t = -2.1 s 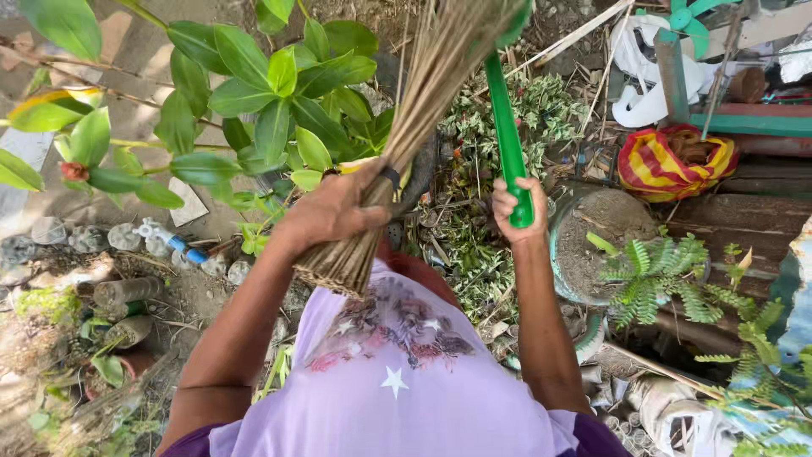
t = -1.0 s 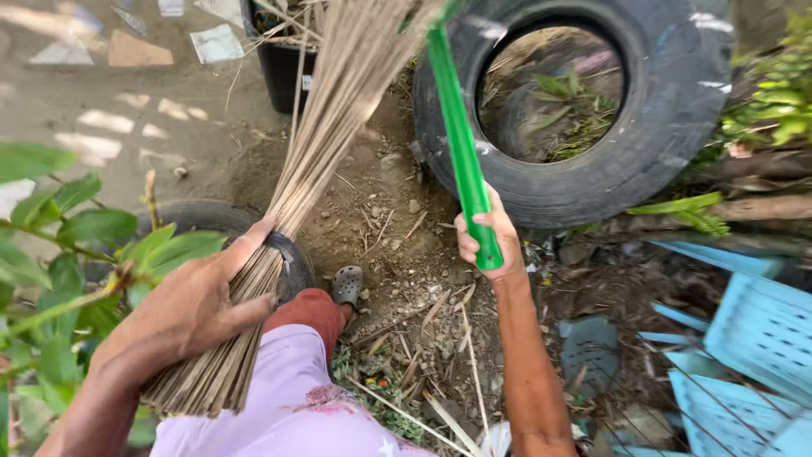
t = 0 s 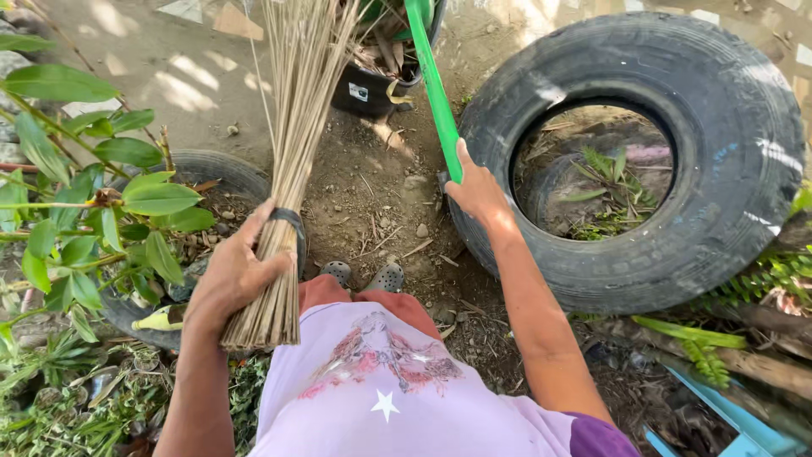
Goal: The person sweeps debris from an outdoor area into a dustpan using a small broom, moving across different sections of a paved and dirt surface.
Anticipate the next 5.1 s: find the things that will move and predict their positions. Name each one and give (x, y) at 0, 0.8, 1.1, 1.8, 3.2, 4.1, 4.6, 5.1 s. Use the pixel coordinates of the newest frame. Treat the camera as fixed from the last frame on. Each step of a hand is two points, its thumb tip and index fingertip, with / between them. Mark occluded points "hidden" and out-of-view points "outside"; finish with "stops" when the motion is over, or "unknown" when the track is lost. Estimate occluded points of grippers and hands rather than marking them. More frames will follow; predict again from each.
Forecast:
stick broom: (294, 152) (233, 138) (199, 104) outside outside outside outside outside
green long-handled dustpan: (426, 63) (437, 22) outside outside outside outside outside outside
left hand: (286, 257)/(269, 198) (217, 279)/(198, 205) (180, 235)/(168, 165) (254, 47)/outside outside outside outside outside
right hand: (453, 186)/(465, 136) (468, 184)/(492, 127) (468, 172)/(497, 116) outside outside outside outside outside

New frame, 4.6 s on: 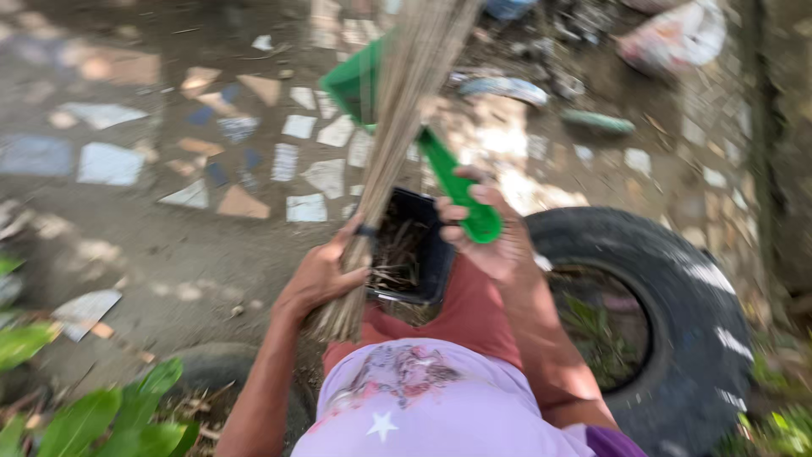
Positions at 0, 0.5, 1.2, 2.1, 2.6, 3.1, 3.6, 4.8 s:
stick broom: (391, 152) (448, 205) (578, 338) (633, 304) (622, 225) (627, 122) (667, 129) outside
green long-handled dustpan: (416, 129) (552, 191) (625, 414) (692, 388) (717, 296) (646, 159) (664, 168) (794, 220)
left hand: (361, 276)/(353, 217) (401, 285)/(407, 237) (529, 380)/(529, 338) (609, 337)/(613, 299) (598, 270)/(597, 234) (600, 156)/(587, 129) (647, 137)/(632, 128) outside
right hand: (483, 192)/(464, 174) (520, 288)/(514, 273) outside outside/(643, 448) (687, 399)/(681, 357) (647, 209)/(635, 204) (660, 205)/(651, 203) (780, 227)/(774, 224)

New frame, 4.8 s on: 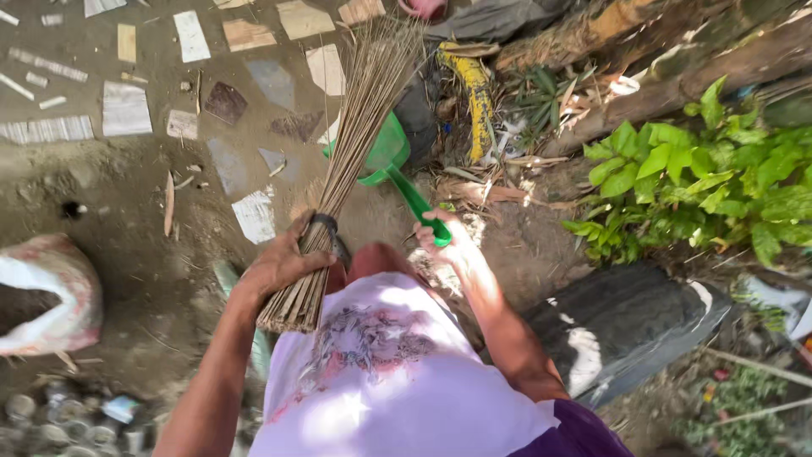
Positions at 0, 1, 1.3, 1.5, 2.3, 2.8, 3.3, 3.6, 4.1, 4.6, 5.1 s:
stick broom: (343, 171) outside outside outside outside outside outside outside outside outside outside
green long-handled dustpan: (391, 171) (413, 72) (405, 51) (386, 44) (305, 12) (308, 36) (310, 30) (311, 26) (302, 36) (309, 71) (326, 83)
left hand: (326, 264)/(307, 217) outside outside outside outside outside outside outside outside outside outside
right hand: (428, 219)/(424, 227) (377, 140)/(375, 141) (335, 90)/(337, 98) (306, 72)/(309, 79) outside (237, 6)/(244, 9) (265, 19)/(269, 18) (275, 17)/(280, 16) (268, 26)/(272, 24) (262, 44)/(262, 43) (287, 57)/(285, 56)

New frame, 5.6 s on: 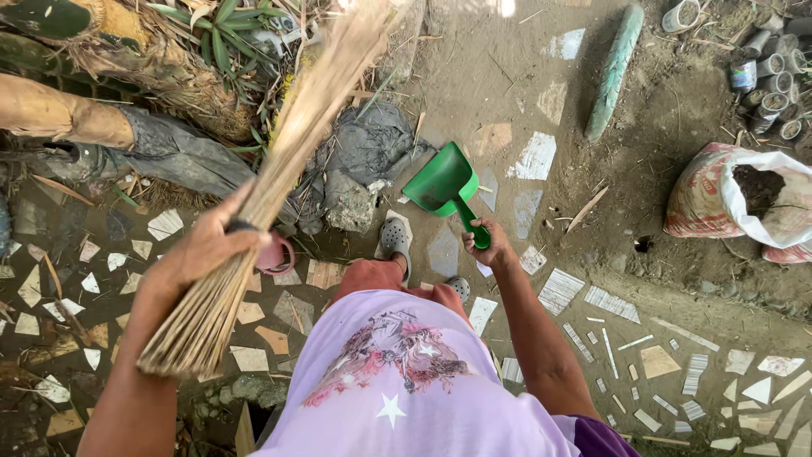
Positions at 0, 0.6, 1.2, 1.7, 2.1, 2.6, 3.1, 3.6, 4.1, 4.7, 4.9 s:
stick broom: (275, 184) (322, 170) (398, 176) (367, 163) (375, 200) (384, 200) (394, 196) (379, 224) (352, 237) (354, 241) (390, 250)
green long-handled dustpan: (452, 192) (465, 182) (475, 180) (474, 182) (476, 181) (474, 179) (464, 178) (453, 181) (449, 188) stops
left hand: (269, 241)/(252, 176) (317, 241)/(292, 170) (389, 247)/(374, 180) (381, 217)/(344, 169) (375, 271)/(340, 217) (390, 249)/(354, 218) (404, 246)/(371, 210) (394, 265)/(366, 228) (376, 283)/(343, 248) (376, 291)/(346, 257) (398, 305)/(376, 260)
right hand: (474, 221)/(473, 225) (484, 218)/(482, 221) (495, 199)/(493, 204) (486, 198)/(485, 202) (486, 194)/(485, 198) (489, 204)/(491, 208) (478, 196)/(481, 201) (468, 200)/(471, 203) (464, 217)/(469, 219) (468, 228)/(472, 230) (470, 231)/(474, 231)

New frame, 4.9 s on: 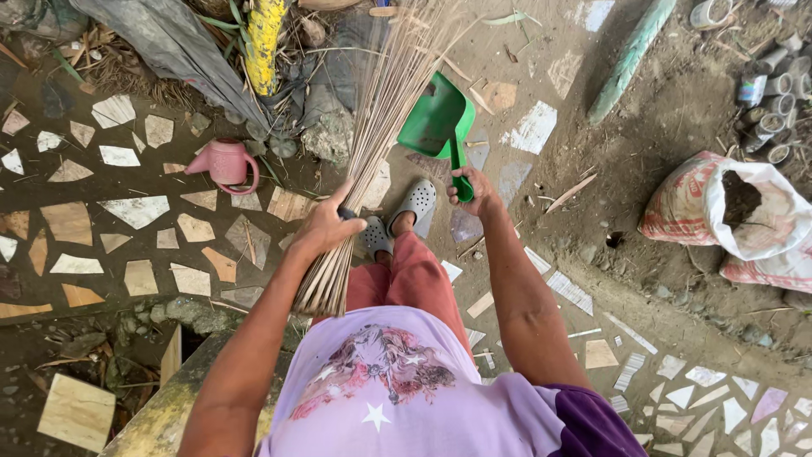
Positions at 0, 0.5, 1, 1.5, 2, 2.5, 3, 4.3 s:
stick broom: (365, 165) (358, 156) (346, 132) (355, 157) (368, 132) (411, 135) (418, 79) (391, 99)
green long-handled dustpan: (444, 127) (451, 131) (454, 131) (458, 121) (481, 112) (501, 95) (492, 90) (483, 62)
left hand: (362, 228)/(347, 174) (350, 210)/(335, 162) (349, 189)/(332, 138) (353, 210)/(321, 159) (378, 160)/(333, 124) (419, 161)/(379, 142) (438, 123)/(393, 93) (410, 118)/(371, 92)
right hand: (455, 174)/(458, 176) (454, 180)/(454, 185) (451, 174)/(447, 181) (460, 167)/(458, 172) (507, 155)/(506, 160) (528, 131)/(528, 137) (519, 123)/(516, 129) (494, 80)/(496, 86)

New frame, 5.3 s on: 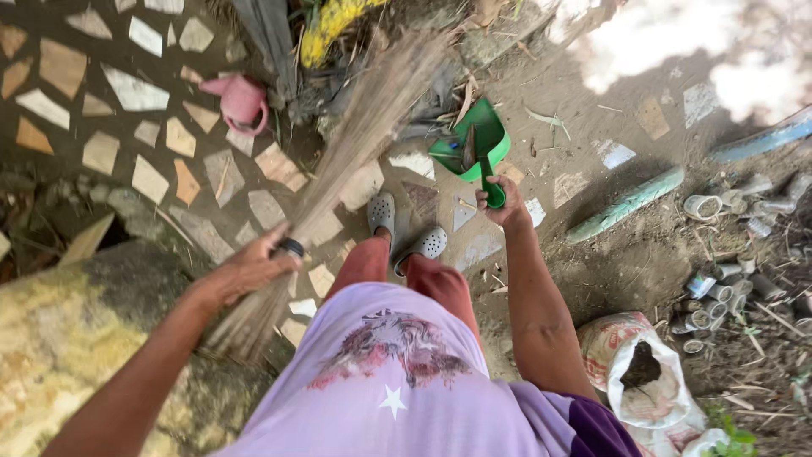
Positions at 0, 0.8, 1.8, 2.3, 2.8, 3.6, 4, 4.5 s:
stick broom: (324, 197) (380, 260) (404, 213) (395, 156) (430, 168) (354, 208) (320, 205) (286, 192)
green long-handled dustpan: (477, 150) (483, 172) (501, 151) (500, 128) (519, 134) (520, 142) stops
left hand: (309, 261)/(286, 216) (385, 333)/(351, 276) (412, 294)/(377, 230) (388, 222)/(365, 172) (434, 229)/(397, 183) (358, 280)/(322, 233) (301, 309)/(289, 285) (261, 295)/(252, 272)
right hand: (491, 177)/(487, 181) (526, 209)/(511, 212) (551, 179)/(530, 180) (573, 145)/(563, 142) (587, 146)/(576, 148) (526, 193)/(523, 189) (396, 151)/(414, 144) (404, 131)/(407, 128)

